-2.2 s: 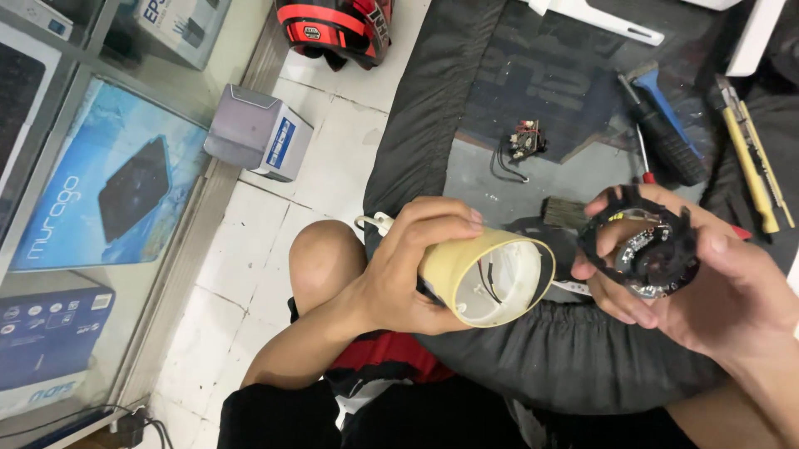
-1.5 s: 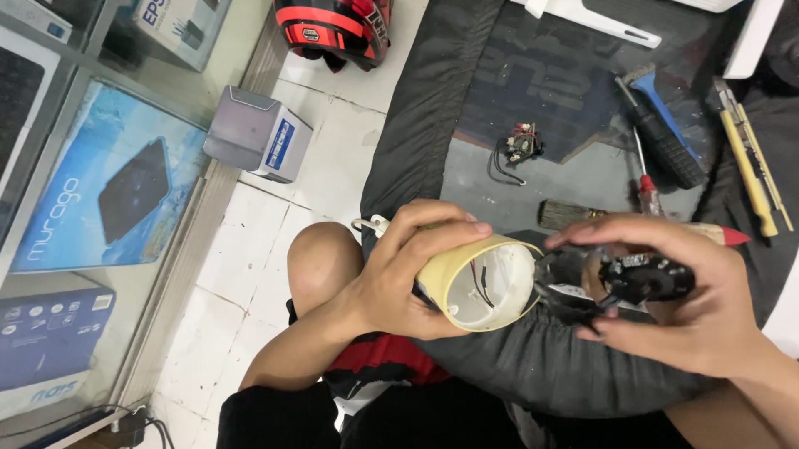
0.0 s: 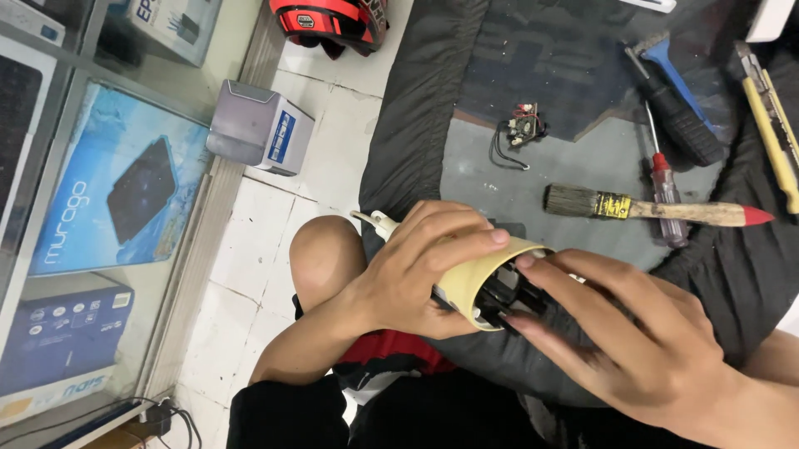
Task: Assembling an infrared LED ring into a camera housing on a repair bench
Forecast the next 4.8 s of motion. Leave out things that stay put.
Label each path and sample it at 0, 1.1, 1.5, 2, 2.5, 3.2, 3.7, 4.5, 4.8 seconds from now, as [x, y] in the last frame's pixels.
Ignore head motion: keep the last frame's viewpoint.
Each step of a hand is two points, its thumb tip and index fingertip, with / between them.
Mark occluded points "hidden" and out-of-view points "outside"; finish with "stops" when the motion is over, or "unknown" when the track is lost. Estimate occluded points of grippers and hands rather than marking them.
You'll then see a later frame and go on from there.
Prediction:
black plastic ring bracket: [514, 293] [504, 294] [498, 299] [500, 294] [512, 286] [511, 289] [500, 295] [493, 293] [489, 299]
infrared LED ring board: hidden hidden hidden hidden hidden [578, 298] [561, 296] hidden hidden
left hand: [499, 311]/[496, 238] [501, 314]/[488, 234] [496, 303]/[496, 238] [497, 294]/[490, 239] [496, 289]/[491, 235] [485, 279]/[478, 247] [482, 270]/[483, 265] [500, 273]/[487, 264] [483, 281]/[479, 286]
right hand: [515, 306]/[532, 265] [533, 277]/[534, 274] [535, 280]/[530, 278] [531, 279]/[539, 266] [536, 267]/[566, 256] [535, 265]/[561, 263] [517, 269]/[547, 256] [522, 266]/[532, 260] [549, 293]/[544, 269]

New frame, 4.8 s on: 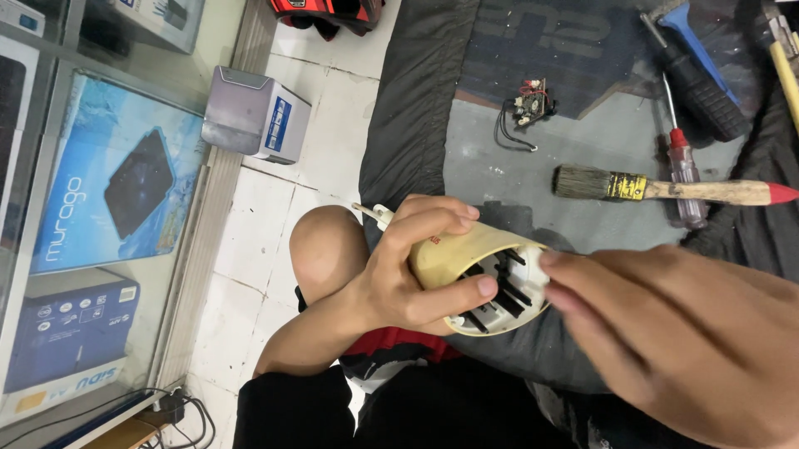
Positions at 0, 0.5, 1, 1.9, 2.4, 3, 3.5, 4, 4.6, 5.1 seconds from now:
cream cylindrical camera housing: [477, 272] [481, 275] [487, 273] [493, 264] [489, 265] [494, 264] [498, 264] [503, 262] [505, 266] [508, 268]
black plastic ring bracket: [496, 292] [486, 294] [489, 288] [493, 270] [492, 270] [498, 268] [500, 272] [504, 269] [513, 273] [520, 274]
infrared LED ring board: hidden [682, 303] [656, 235] [591, 268] [639, 256] [690, 228] [676, 268] [665, 312] [615, 314] [630, 299]
left hand: [489, 272]/[485, 279] [481, 282]/[465, 264] [476, 293]/[455, 260] [502, 301]/[465, 236] [503, 288]/[460, 236] [503, 292]/[476, 231] [503, 299]/[479, 234] [506, 293]/[484, 233] [509, 294]/[495, 235] [506, 308]/[497, 231]
right hand: [560, 286]/[555, 261] [606, 273]/[591, 240] [700, 225]/[615, 212] [569, 313]/[613, 240] [703, 252]/[608, 207] [771, 244]/[675, 209] [599, 279]/[602, 266] [587, 302]/[585, 288] [549, 285]/[539, 288] [566, 308]/[550, 294]

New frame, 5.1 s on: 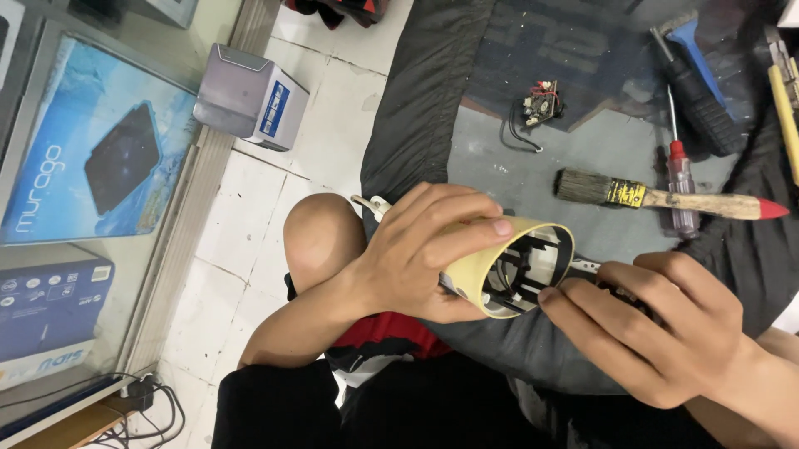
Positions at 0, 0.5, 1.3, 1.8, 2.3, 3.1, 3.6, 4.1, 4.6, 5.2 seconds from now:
cream cylindrical camera housing: [507, 266] [505, 264] [504, 249] [502, 241] [540, 230] stops
black plastic ring bracket: [521, 272] [522, 269] [599, 215] [594, 214] [627, 186] [628, 195] [637, 230] [647, 236] [626, 231] [622, 230]
infrared LED ring board: [627, 301] [650, 290] [693, 270] [695, 261] outside [671, 239] [642, 248] [649, 264] [647, 260] [643, 257]
left hand: [505, 304]/[503, 227] [506, 293]/[502, 218] [526, 289]/[530, 198] [544, 287]/[533, 167] [601, 214]/[655, 143] [614, 240]/[629, 156] [628, 257]/[628, 185] [641, 263]/[637, 192] [610, 252]/[628, 195] [607, 249]/[622, 197]
right hand: [564, 306]/[549, 292] [552, 308]/[552, 295] [625, 257]/[629, 250] [627, 256]/[622, 246] outside/[706, 211] [616, 280]/[684, 198] [595, 283]/[669, 206] [611, 288]/[677, 226] [608, 293]/[676, 220] [599, 288]/[675, 215]

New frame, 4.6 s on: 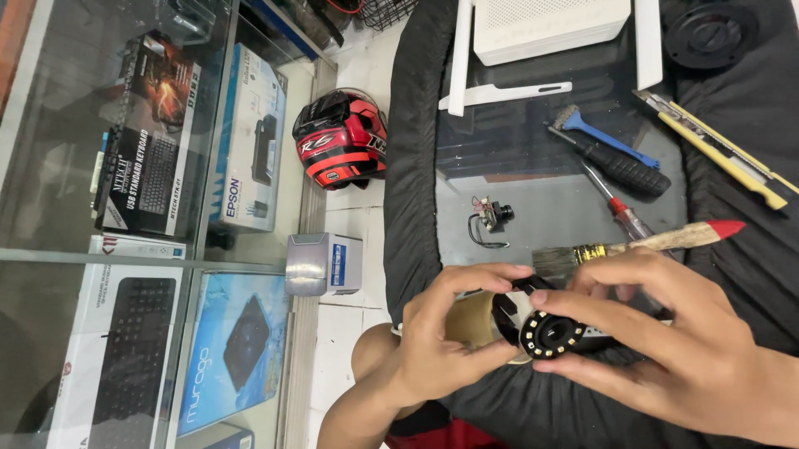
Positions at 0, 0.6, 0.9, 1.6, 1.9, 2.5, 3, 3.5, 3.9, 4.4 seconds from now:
infrared LED ring board: [552, 331] [551, 328] [573, 332] [549, 332] [551, 325] [549, 331] [546, 330] [543, 333] [539, 339] [524, 328]
left hand: [525, 331]/[506, 291] [524, 329]/[505, 292] [515, 332]/[498, 293] [524, 340]/[505, 288] [530, 342]/[508, 287] [524, 349]/[503, 291] [525, 346]/[504, 290] [518, 336]/[498, 295] [510, 326]/[492, 305] [516, 350]/[485, 298]
right hand: [545, 364]/[547, 298] [539, 361]/[547, 293] [566, 365]/[571, 289] [577, 360]/[542, 307] [580, 357]/[540, 304] [554, 366]/[543, 299] [555, 364]/[538, 300] [552, 359]/[542, 305] [557, 359]/[547, 315] [565, 349]/[555, 329]

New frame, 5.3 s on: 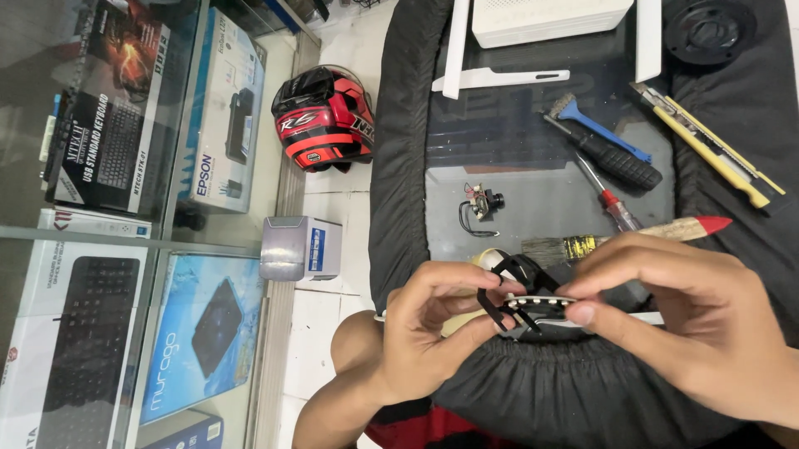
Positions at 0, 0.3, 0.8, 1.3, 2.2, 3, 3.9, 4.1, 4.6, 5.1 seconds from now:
black plastic ring bracket: [517, 297] [521, 298] [514, 301] [509, 303] [509, 311] [499, 330] [501, 345] [496, 351] [484, 371] [475, 364]
infrared LED ring board: [539, 304] [541, 320] [577, 299] [519, 277] [516, 299] [509, 311] [510, 329] [518, 330] [534, 359] [547, 339]
left hand: [505, 323]/[489, 286] [500, 318]/[493, 272] [502, 322]/[494, 271] [483, 305]/[469, 286] [487, 312]/[469, 293] [483, 319]/[468, 314] [481, 346]/[481, 341] [484, 343]/[476, 347] [472, 346]/[449, 350] [482, 345]/[444, 339]
right hand: [572, 317]/[566, 302] [573, 318]/[567, 308] [616, 294]/[606, 279] [558, 283]/[547, 275] [554, 301]/[542, 295] [544, 345]/[519, 305] [544, 361]/[529, 338] [557, 354]/[541, 333] [573, 387]/[555, 358] [581, 376]/[571, 337]

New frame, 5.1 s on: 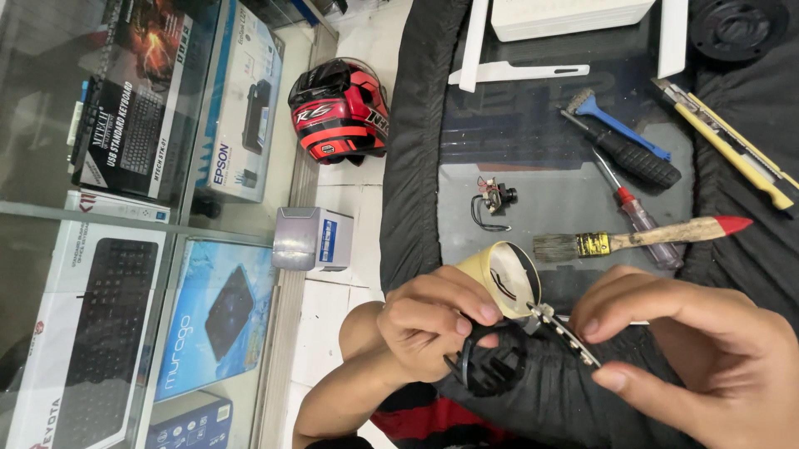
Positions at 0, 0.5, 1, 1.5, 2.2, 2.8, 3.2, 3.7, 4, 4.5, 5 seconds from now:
black plastic ring bracket: [489, 357] [487, 353] [491, 361] [468, 308] [464, 306] [468, 307] [479, 301] [482, 296] [484, 287] [470, 269] [450, 244]
infrared LED ring board: [564, 335] [548, 329] [555, 316] [583, 261] [561, 284] [565, 276] [577, 262] [576, 270] [567, 274] [569, 246] [577, 190]
left hand: [497, 338]/[458, 331] [488, 332]/[453, 329] [485, 332]/[469, 322] [450, 292]/[479, 269] [450, 300]/[491, 282] [456, 299]/[490, 281] [448, 303]/[493, 266] [444, 297]/[494, 260] [449, 294]/[496, 254] [446, 281]/[478, 235] [430, 257]/[447, 205]
right hand: [598, 374]/[589, 334] [578, 369]/[574, 331] [599, 324]/[583, 303] [628, 258]/[619, 230] [598, 283]/[588, 257] [599, 278]/[596, 253] [614, 264]/[614, 237] [614, 272]/[611, 242] [607, 277]/[601, 250] [609, 250]/[607, 222] [601, 182]/[591, 167]

